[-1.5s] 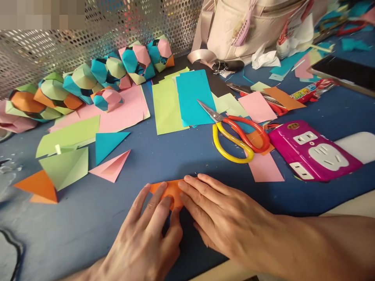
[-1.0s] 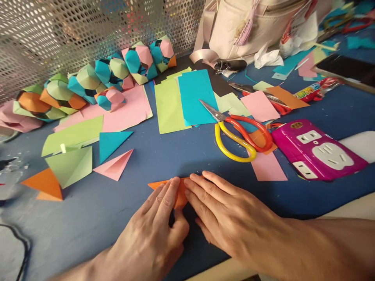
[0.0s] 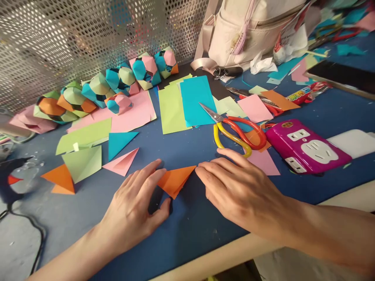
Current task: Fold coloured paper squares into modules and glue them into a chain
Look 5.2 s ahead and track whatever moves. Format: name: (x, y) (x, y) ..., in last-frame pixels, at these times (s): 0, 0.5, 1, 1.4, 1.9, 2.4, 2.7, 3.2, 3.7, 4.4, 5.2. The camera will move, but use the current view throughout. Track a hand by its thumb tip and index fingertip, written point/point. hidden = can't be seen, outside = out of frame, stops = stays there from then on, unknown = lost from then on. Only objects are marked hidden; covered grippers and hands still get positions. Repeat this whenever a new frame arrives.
orange paper square: (175, 180) (153, 163) (158, 163) (173, 151) (185, 159) (185, 168) (184, 171) (188, 173) (188, 172) (184, 172) (183, 172)
left hand: (163, 194)/(166, 174) (147, 172)/(148, 167) (154, 172)/(146, 165) (168, 154)/(166, 156) (170, 162)/(172, 164) (165, 165)/(170, 167) (160, 165)/(168, 166) (184, 185)/(189, 183) (183, 186)/(189, 184) (198, 203)/(191, 183) (200, 202)/(192, 183)
right hand: (207, 179)/(198, 176) (199, 179)/(204, 194) (179, 165)/(170, 155) (191, 153)/(182, 144) (197, 155)/(184, 148) (200, 155)/(185, 155) (200, 161)/(193, 167) (200, 163)/(194, 169) (202, 166)/(200, 172) (202, 175)/(195, 180) (203, 178)/(189, 172)

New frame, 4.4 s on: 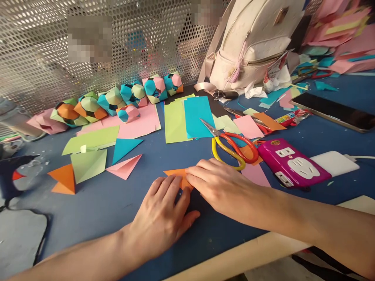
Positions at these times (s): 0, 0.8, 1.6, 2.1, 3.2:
orange paper square: (183, 178) (182, 179) (182, 179) (184, 179) (172, 157)
left hand: (195, 208)/(189, 190) (196, 208)/(190, 189) (196, 210)/(189, 189) (168, 181)/(173, 170) (162, 154)/(164, 162)
right hand: (199, 182)/(193, 187) (201, 186)/(188, 179) (197, 178)/(190, 180) (200, 167)/(188, 172) (180, 165)/(183, 163)

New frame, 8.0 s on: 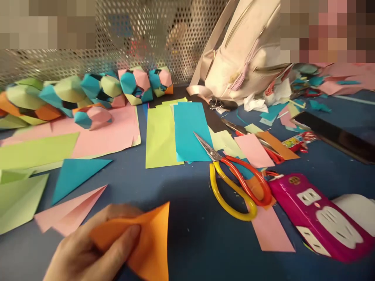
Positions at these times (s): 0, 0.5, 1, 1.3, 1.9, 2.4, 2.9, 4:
orange paper square: hidden (132, 219) (128, 223) (129, 219) (138, 231) (144, 236) (138, 233) (134, 230)
scissors with red and yellow handles: (231, 173) (231, 173) (217, 170) (191, 155) (197, 165) stops

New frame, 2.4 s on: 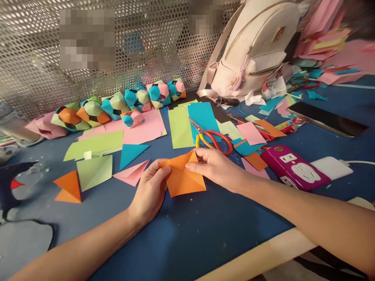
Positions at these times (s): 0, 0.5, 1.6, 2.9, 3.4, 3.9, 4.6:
orange paper square: (183, 173) (180, 172) (177, 171) (181, 175) (182, 176) (183, 180) (184, 183)
left hand: (172, 166)/(172, 166) (179, 170)/(179, 160) (170, 165)/(168, 161) (169, 165)/(173, 166) (173, 165)/(173, 168) (177, 168)/(178, 172) (182, 172)/(184, 178)
right hand: (185, 166)/(190, 167) (184, 166)/(184, 162) (185, 164)/(186, 162) (183, 163)/(184, 162) (184, 163)/(185, 166) (181, 168)/(185, 170) (178, 171)/(186, 170)

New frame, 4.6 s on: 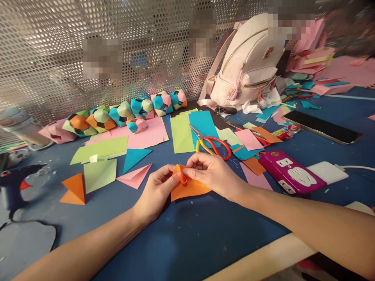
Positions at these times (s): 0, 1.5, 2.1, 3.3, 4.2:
right hand: (179, 172)/(187, 172) (188, 175)/(191, 178) (189, 171)/(190, 178) (187, 173)/(189, 177) (191, 180)/(191, 180)

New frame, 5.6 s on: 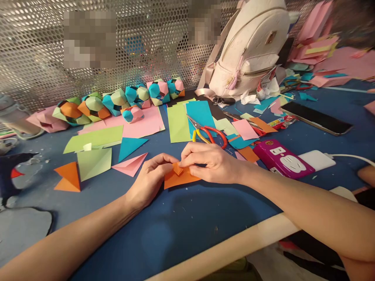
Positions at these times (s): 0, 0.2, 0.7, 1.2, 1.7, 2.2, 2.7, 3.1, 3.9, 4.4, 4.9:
left hand: (174, 167)/(178, 165) (180, 167)/(179, 166) (181, 165)/(178, 168) (182, 167)/(179, 169) (181, 167)/(179, 167) (181, 166)/(180, 171) (183, 172)/(181, 170) (179, 172)/(179, 172) (174, 165)/(179, 158) (178, 170)/(180, 170) (178, 170)/(179, 172)
right hand: (189, 165)/(181, 173) (189, 164)/(180, 173) (184, 166)/(180, 168) (184, 164)/(184, 171) (186, 164)/(184, 172) (185, 164)/(185, 172) (185, 163)/(184, 170) (184, 169)/(184, 175) (186, 159)/(184, 165) (184, 167)/(180, 171) (183, 165)/(181, 170)

